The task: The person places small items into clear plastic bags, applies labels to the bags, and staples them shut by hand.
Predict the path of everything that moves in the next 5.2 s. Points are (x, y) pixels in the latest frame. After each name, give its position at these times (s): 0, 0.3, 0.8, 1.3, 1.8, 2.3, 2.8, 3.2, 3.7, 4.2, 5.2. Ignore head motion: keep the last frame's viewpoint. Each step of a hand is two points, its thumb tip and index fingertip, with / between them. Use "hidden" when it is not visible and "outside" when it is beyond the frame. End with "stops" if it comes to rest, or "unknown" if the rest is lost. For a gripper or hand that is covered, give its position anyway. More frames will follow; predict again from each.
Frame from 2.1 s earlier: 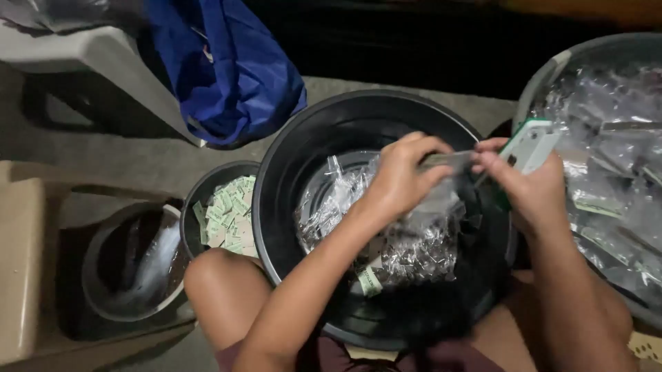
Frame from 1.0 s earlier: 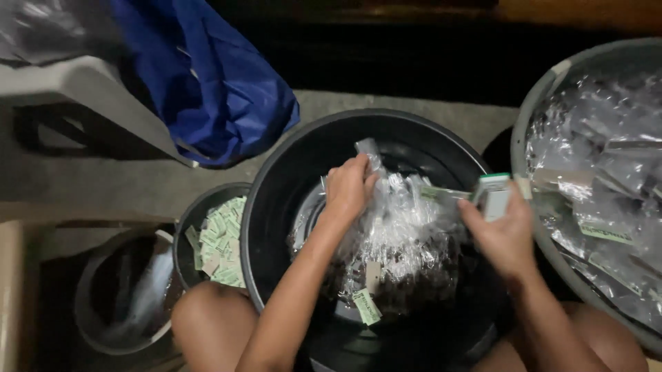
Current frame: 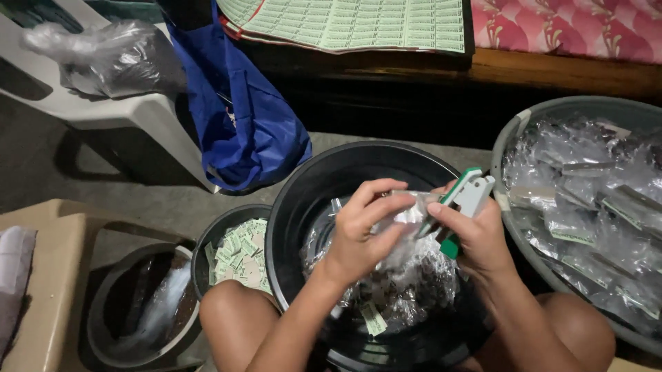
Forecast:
green and white stapler: (462, 200) (467, 196) (429, 185) (478, 195) (489, 194) (509, 203) (489, 199) (440, 202) (465, 198) (471, 209) (459, 181)
green label with clear plastic packets: (410, 209) (406, 206) (403, 223) (431, 189) (446, 189) (459, 194) (443, 195) (406, 203) (408, 199) (423, 221) (413, 226)
left hand: (410, 219)/(413, 201) (393, 212)/(387, 201) (409, 230)/(401, 222) (406, 190)/(408, 180) (359, 232)/(350, 217) (360, 215)/(362, 215) (367, 209)/(361, 206) (391, 177)/(382, 176) (417, 207)/(423, 164) (423, 228)/(431, 217) (410, 226)/(404, 212)
right hand: (427, 208)/(441, 196) (432, 195)/(451, 186) (415, 172)/(420, 188) (456, 203)/(470, 193) (465, 203)/(482, 190) (475, 212)/(493, 201) (464, 208)/(474, 196) (413, 213)/(427, 202) (427, 215)/(447, 197) (434, 223)/(452, 206) (445, 166)/(448, 188)

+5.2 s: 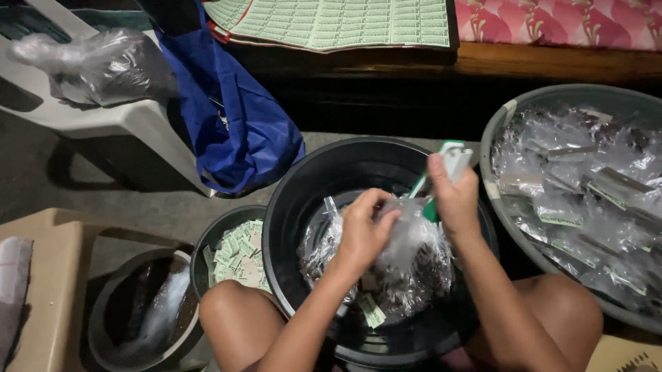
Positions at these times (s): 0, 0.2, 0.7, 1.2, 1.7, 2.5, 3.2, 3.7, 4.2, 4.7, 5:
green and white stapler: (445, 169) (428, 173) (450, 208) (414, 222) (442, 221) (485, 194) outside (618, 177) (518, 196) (415, 216) (446, 189)
green label with clear plastic packets: (403, 215) (406, 223) (403, 218) (395, 223) (397, 220) (451, 227) outside (641, 166) hidden hidden hidden
green label with clear plastic packets: (365, 272) (365, 272) (365, 272) (365, 272) (365, 272) (365, 272) (365, 272) (365, 272) (361, 258) (386, 226) (420, 202)
left hand: (401, 216)/(394, 202) (409, 223)/(404, 210) (395, 218)/(377, 204) (386, 227)/(387, 212) (379, 215)/(346, 156) (426, 277)/(424, 262) (363, 304)/(368, 292) (341, 278)/(343, 276) (354, 259)/(354, 247) (371, 224)/(369, 223) (380, 190)/(385, 178)
right hand: (431, 157)/(434, 178) (407, 161)/(415, 181) (416, 221)/(433, 217) (408, 235)/(413, 215) (416, 229)/(425, 222) (473, 216)/(478, 190) outside (610, 186)/(628, 172) (496, 190)/(520, 170) (404, 222)/(405, 219) (430, 203)/(439, 191)

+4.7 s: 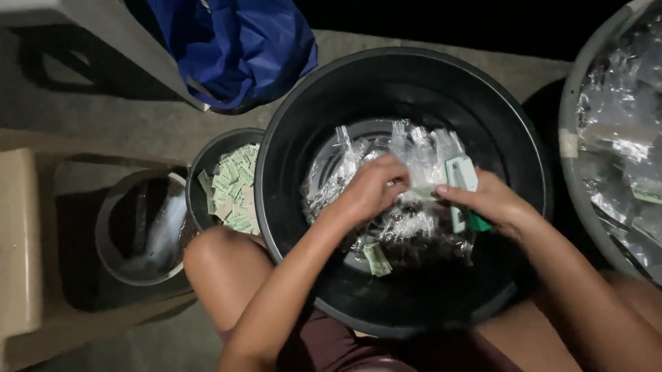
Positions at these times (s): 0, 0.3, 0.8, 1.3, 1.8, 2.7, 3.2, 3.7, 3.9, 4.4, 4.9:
green and white stapler: (461, 186) (517, 155) (570, 149) (553, 144) (602, 157) (618, 163) (549, 140) (578, 150) (614, 151) (611, 164) (566, 155)
green label with clear plastic packets: (420, 193) (470, 165) (504, 159) (487, 146) (483, 154) (468, 194) (468, 184) (502, 153) (512, 158) (504, 173) (493, 163)
left hand: (402, 194)/(400, 193) (421, 150)/(431, 134) (392, 156)/(384, 156) (411, 114)/(408, 110) (492, 189)/(468, 136) (472, 208)/(472, 194) (472, 201)/(467, 178) (391, 134)/(392, 129) (375, 151)/(379, 152) (374, 159)/(377, 146) (390, 132)/(388, 129)
right hand: (446, 193)/(446, 186) (489, 174)/(504, 155) (528, 163)/(539, 150) (506, 155)/(539, 141) (514, 165)/(554, 150) (596, 141)/(603, 126) (525, 126)/(525, 136) (537, 157)/(562, 148) (560, 159)/(587, 144) (551, 177)/(566, 160) (524, 165)/(555, 144)

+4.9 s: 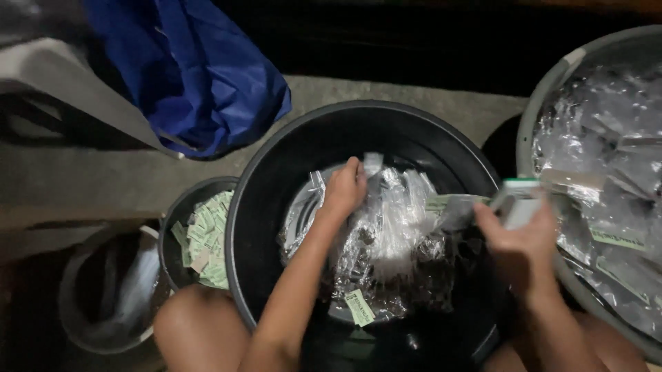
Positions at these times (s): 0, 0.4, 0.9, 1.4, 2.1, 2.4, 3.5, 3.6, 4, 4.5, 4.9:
green and white stapler: (517, 203) (465, 190) (537, 232) (581, 260) (508, 209) (521, 241) (507, 215) (508, 214) (474, 231) (505, 251) (532, 286)
green label with clear plastic packets: (455, 208) (420, 210) (444, 268) (432, 272) (432, 261) (435, 249) (445, 209) (444, 213) (410, 236) (410, 273) (428, 322)
left hand: (361, 177)/(358, 174) (402, 234)/(392, 214) (439, 292)/(457, 287) (417, 272)/(408, 250) (438, 256)/(439, 243) (433, 244)/(441, 235) (319, 231)/(316, 228) (322, 218)/(318, 213) (346, 188)/(342, 182) (421, 314)/(402, 266) outside/(464, 367)
right hand: (481, 212)/(507, 191) (436, 201)/(461, 189) (468, 250)/(495, 231) (516, 236)/(542, 235) (489, 194)/(483, 192) (506, 208)/(498, 208) (473, 223)/(490, 211) (470, 225)/(484, 212) (430, 242)/(452, 227) (437, 263)/(465, 248) (459, 301)/(490, 277)

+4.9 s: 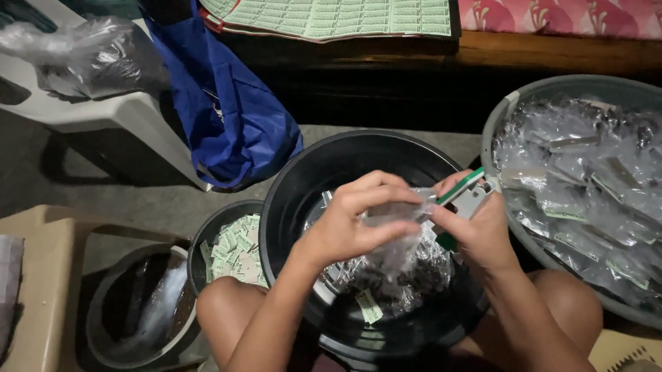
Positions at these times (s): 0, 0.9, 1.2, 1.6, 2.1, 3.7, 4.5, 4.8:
green and white stapler: (465, 195) (443, 174) (434, 180) (480, 178) (434, 213) (458, 207) (583, 172) (617, 162)
green label with clear plastic packets: (403, 212) (409, 220) (409, 225) (401, 219) (400, 212) (420, 233) (577, 154) (623, 131)
left hand: (414, 219)/(417, 205) (404, 224)/(397, 215) (413, 228)/(405, 218) (391, 222)/(378, 210) (415, 240)/(377, 188) (429, 260)/(429, 230) (368, 287)/(374, 277) (362, 297)/(365, 289)
right hand: (425, 213)/(443, 197) (426, 163)/(430, 182) (418, 167)/(425, 185) (440, 174)/(454, 182) (411, 228)/(424, 213) (437, 234)/(448, 214) unknown

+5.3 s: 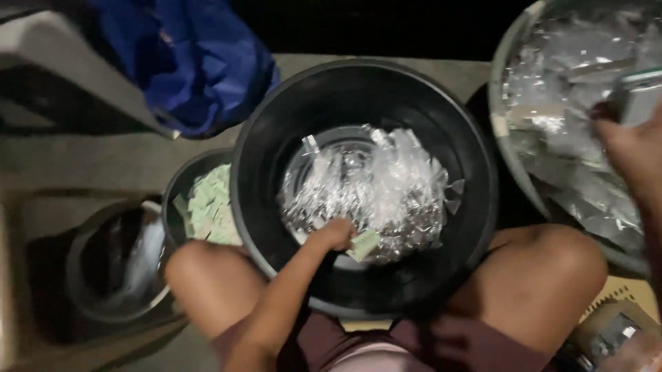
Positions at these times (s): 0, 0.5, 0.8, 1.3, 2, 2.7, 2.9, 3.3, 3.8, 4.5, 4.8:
green and white stapler: (639, 95) (421, 162) (426, 161) (454, 149) (447, 150) (466, 159) (485, 165) (509, 158) (445, 135) (478, 142) (464, 150)
green paper label: (363, 245) (373, 196) (380, 179) (402, 146) (397, 155) (395, 183) (418, 203) (392, 193) (394, 181) (413, 143) (407, 151)
left hand: (344, 246)/(347, 243) (359, 198)/(365, 193) (363, 182)/(368, 173) (399, 168)/(401, 154) (314, 156)/(311, 154) (391, 183)/(365, 133) (399, 197)/(425, 196) (398, 193)/(396, 166) (402, 191)/(395, 174) (326, 189)/(322, 179) (335, 159)/(328, 162)
right hand: (601, 118)/(612, 97) (405, 189)/(416, 165) (398, 189)/(415, 164) (431, 160)/(440, 146) (418, 164)/(433, 150) (419, 174)/(436, 160) (435, 186)/(457, 168) (457, 153)/(476, 147) (426, 127)/(430, 143) (447, 160)/(465, 137) (435, 168)/(447, 150)

